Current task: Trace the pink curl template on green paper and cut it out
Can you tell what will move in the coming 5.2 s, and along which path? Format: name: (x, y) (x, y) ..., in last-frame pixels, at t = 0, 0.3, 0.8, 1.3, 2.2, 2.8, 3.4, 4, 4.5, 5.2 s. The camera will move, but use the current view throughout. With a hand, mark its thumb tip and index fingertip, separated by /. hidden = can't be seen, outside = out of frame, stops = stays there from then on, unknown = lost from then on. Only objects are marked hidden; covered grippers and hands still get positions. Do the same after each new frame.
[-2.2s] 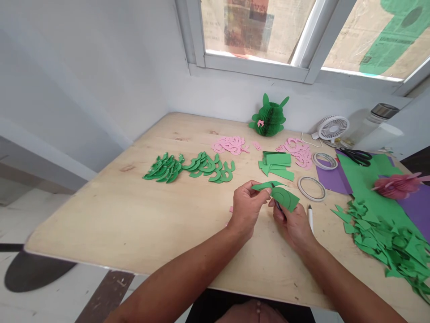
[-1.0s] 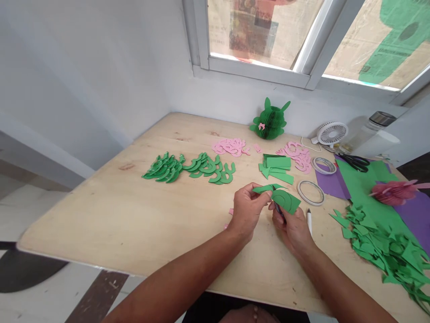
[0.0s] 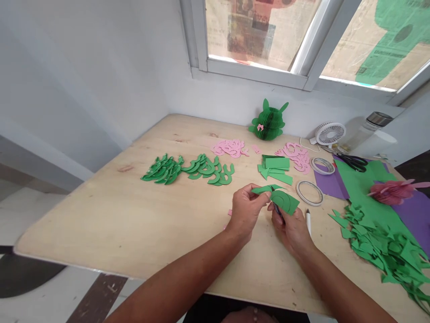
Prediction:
green paper piece with traced curls: (277, 196) (277, 196) (278, 196) (278, 196) (279, 197) (278, 197) (277, 199) (276, 202) (276, 204) (275, 206)
small thread snips: (278, 211) (278, 211) (278, 210) (278, 211) (280, 212) (280, 214) hidden hidden hidden (274, 198)

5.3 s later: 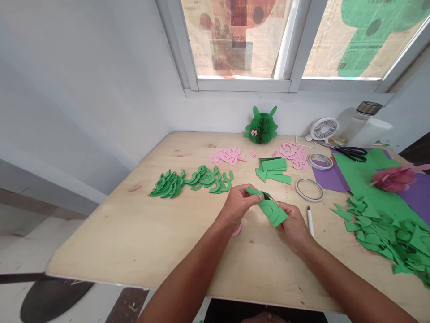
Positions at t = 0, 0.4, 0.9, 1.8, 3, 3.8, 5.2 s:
green paper piece with traced curls: (268, 205) (268, 205) (265, 198) (266, 206) (267, 208) (267, 209) (264, 197)
small thread snips: (270, 198) (270, 198) (282, 197) (279, 200) (273, 203) (273, 204) (282, 198)
right hand: (268, 205)/(270, 218) (270, 201)/(277, 218) (277, 199)/(281, 211) (270, 203)/(271, 208) (274, 199)/(270, 214) (273, 199)/(273, 216) (274, 201)/(274, 206)

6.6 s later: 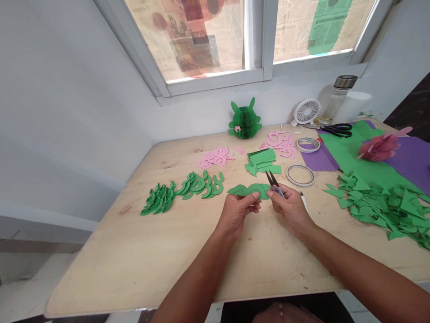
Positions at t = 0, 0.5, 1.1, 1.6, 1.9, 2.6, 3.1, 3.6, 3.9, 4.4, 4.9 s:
green paper piece with traced curls: (253, 190) (242, 184) (237, 184) stops
small thread snips: (276, 187) (272, 193) (262, 204) (262, 204) (262, 204) (263, 204) (263, 203) (262, 201) stops
left hand: (261, 194)/(258, 199) (251, 187)/(248, 188) (245, 184)/(246, 188) (248, 187)/(248, 190) stops
right hand: (266, 190)/(275, 198) (274, 184)/(264, 194) (261, 194)/(257, 205) stops

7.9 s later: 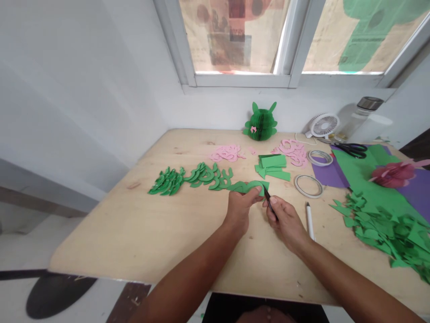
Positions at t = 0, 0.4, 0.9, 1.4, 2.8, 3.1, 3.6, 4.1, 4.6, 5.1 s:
small thread snips: (271, 204) (271, 204) (270, 204) (270, 204) (269, 205) (269, 206) (268, 206) (268, 206) (269, 204) (280, 197)
left hand: (262, 188)/(260, 187) (263, 189)/(259, 188) (262, 190)/(259, 190) (262, 189)/(259, 189) (261, 192)/(256, 194) (261, 192)/(256, 194) (260, 195)/(257, 196) (260, 197)/(257, 199) (261, 196)/(260, 198) (265, 196)/(261, 199)

